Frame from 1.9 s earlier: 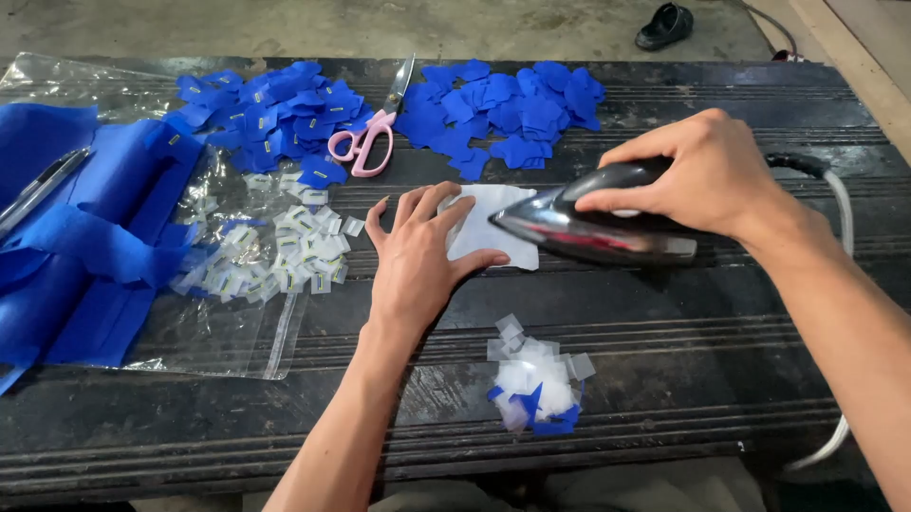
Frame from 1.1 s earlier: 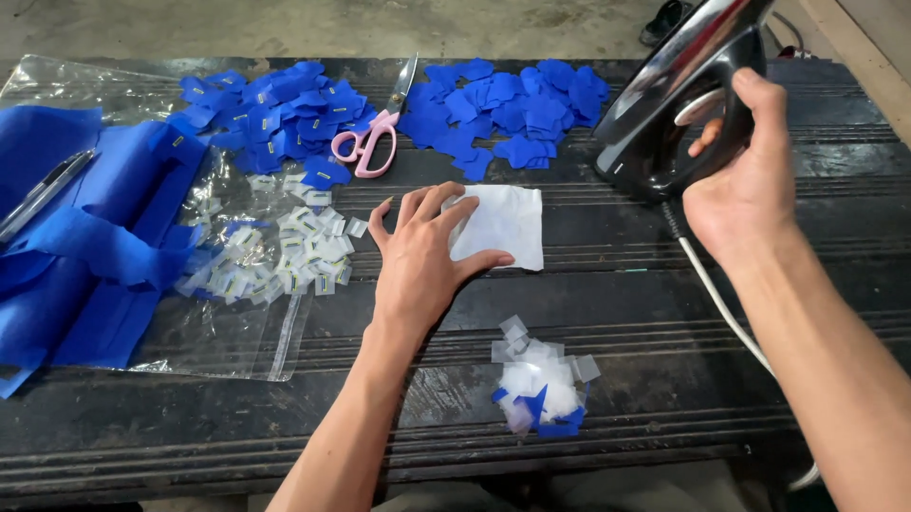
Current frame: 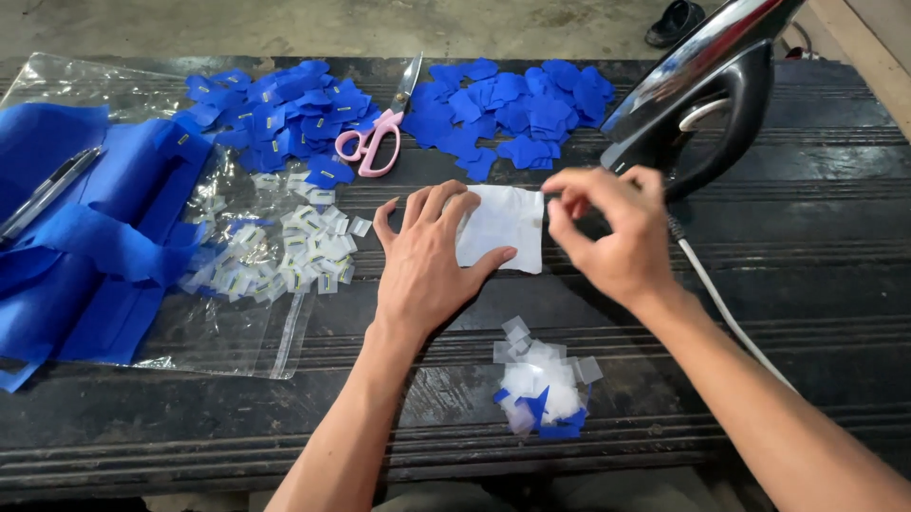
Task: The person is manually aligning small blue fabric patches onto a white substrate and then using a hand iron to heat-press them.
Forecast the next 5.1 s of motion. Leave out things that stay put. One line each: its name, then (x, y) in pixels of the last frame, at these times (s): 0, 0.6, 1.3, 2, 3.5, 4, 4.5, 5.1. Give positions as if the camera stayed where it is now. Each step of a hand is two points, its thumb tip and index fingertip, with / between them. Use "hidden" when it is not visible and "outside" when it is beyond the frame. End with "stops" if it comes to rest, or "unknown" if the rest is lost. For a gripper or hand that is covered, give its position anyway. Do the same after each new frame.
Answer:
white square pressing cloth: (498, 228) (496, 227) (493, 223) (495, 210) (436, 179) (437, 173) (431, 170) (416, 170)
left hand: (509, 253)/(477, 205) (518, 276)/(476, 206) (506, 266)/(498, 245) (497, 246)/(495, 242) (462, 233)/(453, 195) (471, 229)/(447, 193) (472, 211)/(441, 198) (490, 236)/(480, 207)
right hand: (552, 202)/(549, 186) (523, 235)/(521, 219) (535, 220)/(523, 218) (539, 213)/(526, 212) (516, 244)/(508, 234) stops

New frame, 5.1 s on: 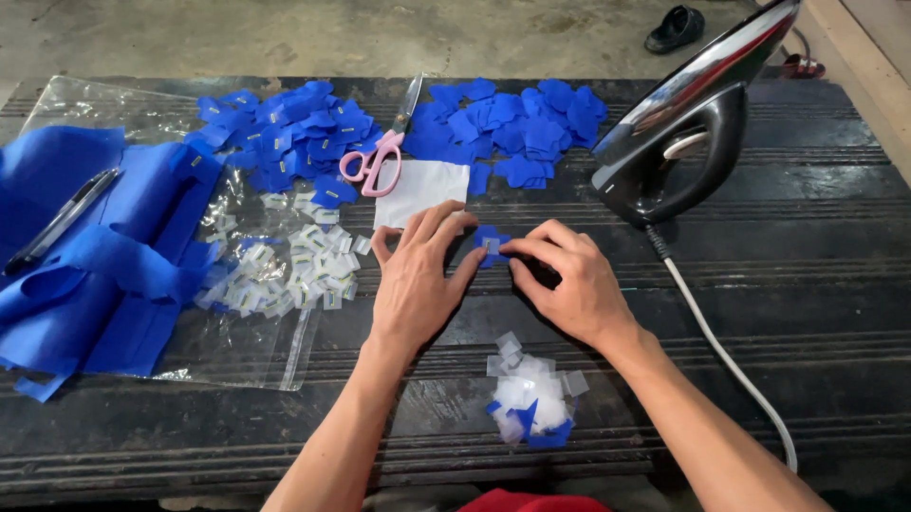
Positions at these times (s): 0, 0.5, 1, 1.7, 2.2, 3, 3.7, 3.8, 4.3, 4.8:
clear square label film: (491, 246) (490, 246) (491, 246) (490, 249) (495, 249) (510, 327) stops
left hand: (485, 254)/(475, 227) (486, 254)/(465, 216) (488, 264)/(478, 239) (484, 262)/(480, 238) (484, 269)/(480, 237) (481, 257)/(479, 247) (482, 262)/(468, 208) stops
right hand: (508, 261)/(501, 249) (504, 243)/(502, 234) (497, 253)/(501, 235) (498, 255)/(497, 238) (498, 250)/(499, 246) (514, 275)/(509, 268) (487, 247)/(488, 226) (490, 245)/(494, 224) (485, 246)/(495, 211) (495, 242)/(495, 218)

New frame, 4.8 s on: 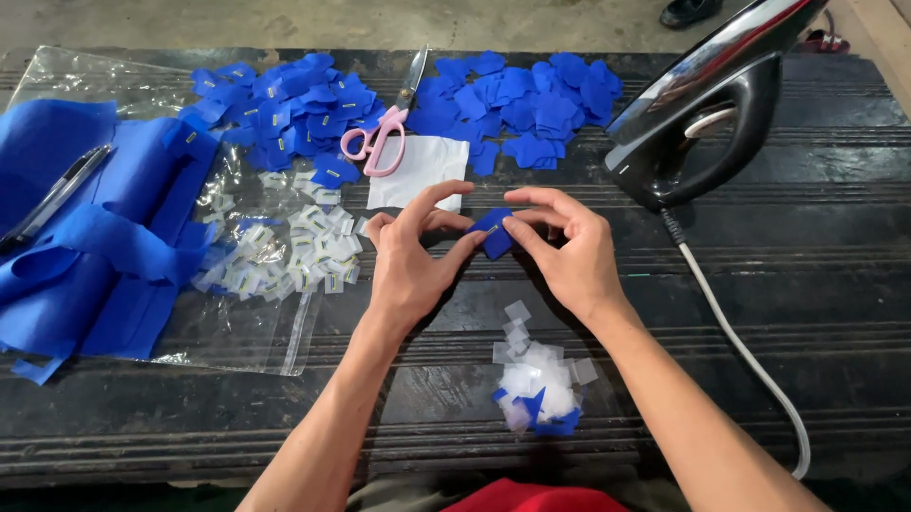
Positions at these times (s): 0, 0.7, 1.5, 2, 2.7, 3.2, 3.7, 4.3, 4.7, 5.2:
small blue fabric patch: hidden hidden hidden hidden (528, 149) (534, 155) (506, 222) (499, 224) (502, 226) (495, 225)
left hand: (483, 242)/(471, 189) (484, 237)/(479, 221) (294, 151)/(284, 142) (314, 151)/(310, 144) (502, 243)/(496, 216) (491, 236)/(491, 211) (475, 251)/(498, 229) (471, 251)/(495, 225) (470, 253)/(494, 229) (469, 245)/(489, 243)
right hand: (502, 222)/(503, 197) (496, 224)/(502, 209) (517, 212)/(506, 203) (517, 212)/(506, 208) (522, 181)/(515, 161) (532, 187)/(521, 159) (531, 216)/(520, 208) (516, 203)/(512, 175) (523, 194)/(516, 170) (507, 226)/(507, 215)

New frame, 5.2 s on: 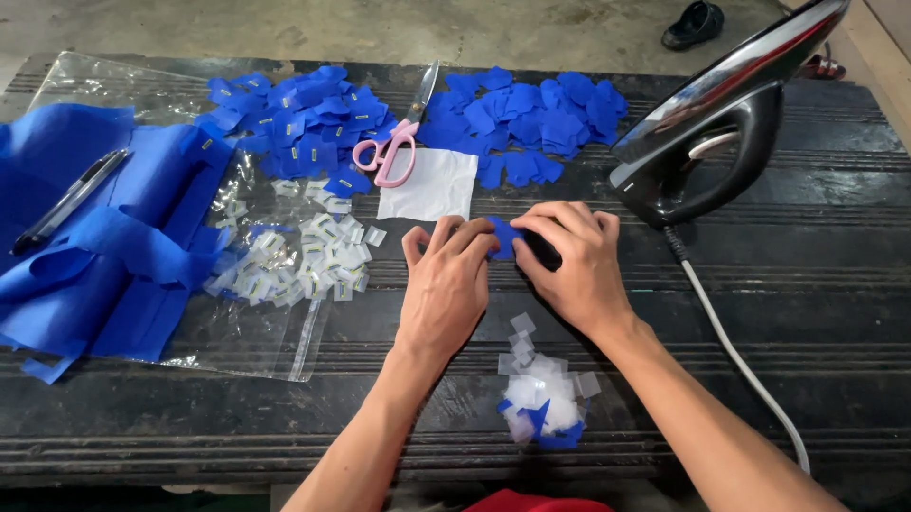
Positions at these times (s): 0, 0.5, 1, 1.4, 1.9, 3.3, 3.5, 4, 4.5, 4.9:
clear square label film: (374, 236) (374, 236) (387, 233) (393, 230) (510, 241) stops
left hand: (477, 256)/(496, 255) (462, 253)/(477, 242) (392, 237)/(390, 222) (393, 229)/(395, 214) (503, 235)/(492, 206) (497, 259)/(490, 205) (500, 264)/(502, 219) (493, 256)/(497, 209) stops
right hand: (514, 239)/(514, 229) (506, 245)/(512, 233) (507, 242)/(514, 234) (508, 243)/(516, 234) (498, 253)/(515, 216) (507, 241)/(505, 234) stops

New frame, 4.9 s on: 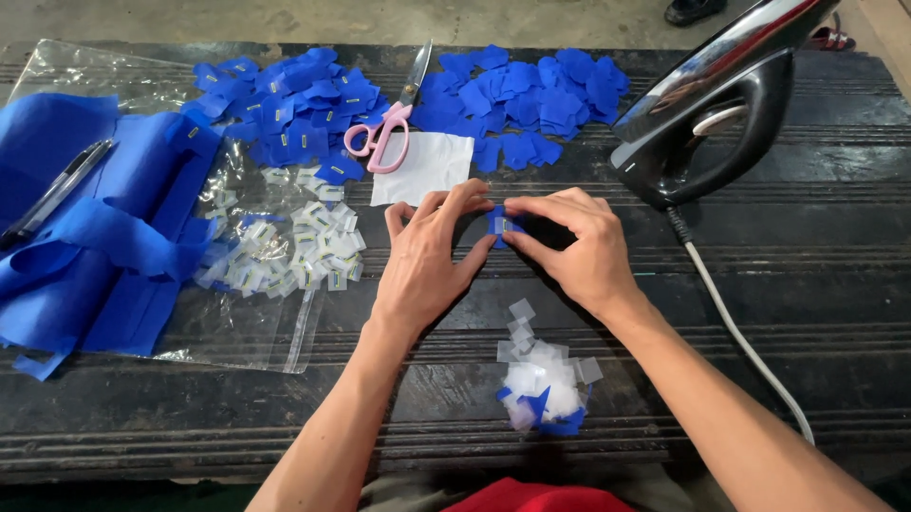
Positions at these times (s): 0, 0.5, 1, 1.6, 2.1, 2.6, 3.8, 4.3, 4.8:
white square pressing cloth: (423, 169) (423, 169) (423, 169) (423, 169) (423, 169) (423, 169) (427, 168) (485, 175) (504, 202)
left hand: (488, 241)/(487, 190) (488, 243)/(485, 190) (489, 242)/(485, 190) (488, 242)/(485, 193) (487, 242)/(484, 193) (481, 230)/(480, 181) (424, 201)/(434, 192) (479, 219)/(488, 213) (453, 214)/(457, 205)
right hand: (508, 231)/(505, 203) (507, 231)/(505, 201) (506, 231)/(505, 200) (505, 233)/(507, 193) (505, 233)/(511, 190) (511, 232)/(517, 192) (513, 230)/(519, 192) (544, 200)/(525, 170) (558, 193)/(528, 193)

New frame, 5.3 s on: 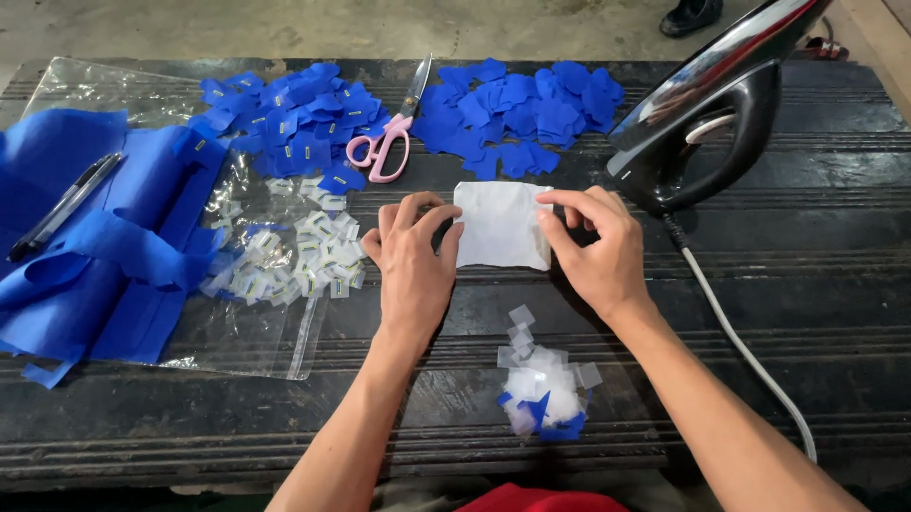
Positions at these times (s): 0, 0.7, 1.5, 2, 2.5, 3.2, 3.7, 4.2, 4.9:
black and chrome iron: (707, 112) (707, 112) (707, 112) (684, 101) (623, 190) (609, 231) stops
left hand: (460, 228)/(458, 218) (510, 251)/(485, 209) (509, 252)/(483, 211) (511, 255)/(482, 213) (510, 254)/(482, 213) (513, 258)/(482, 213) stops
right hand: (539, 212)/(540, 203) (526, 236)/(535, 208) (689, 166)/(746, 169) (718, 120)/(737, 117) (616, 145)/(642, 141) (585, 214)/(615, 177) (586, 220)/(614, 181) (592, 227)/(612, 184) (590, 219)/(613, 180)

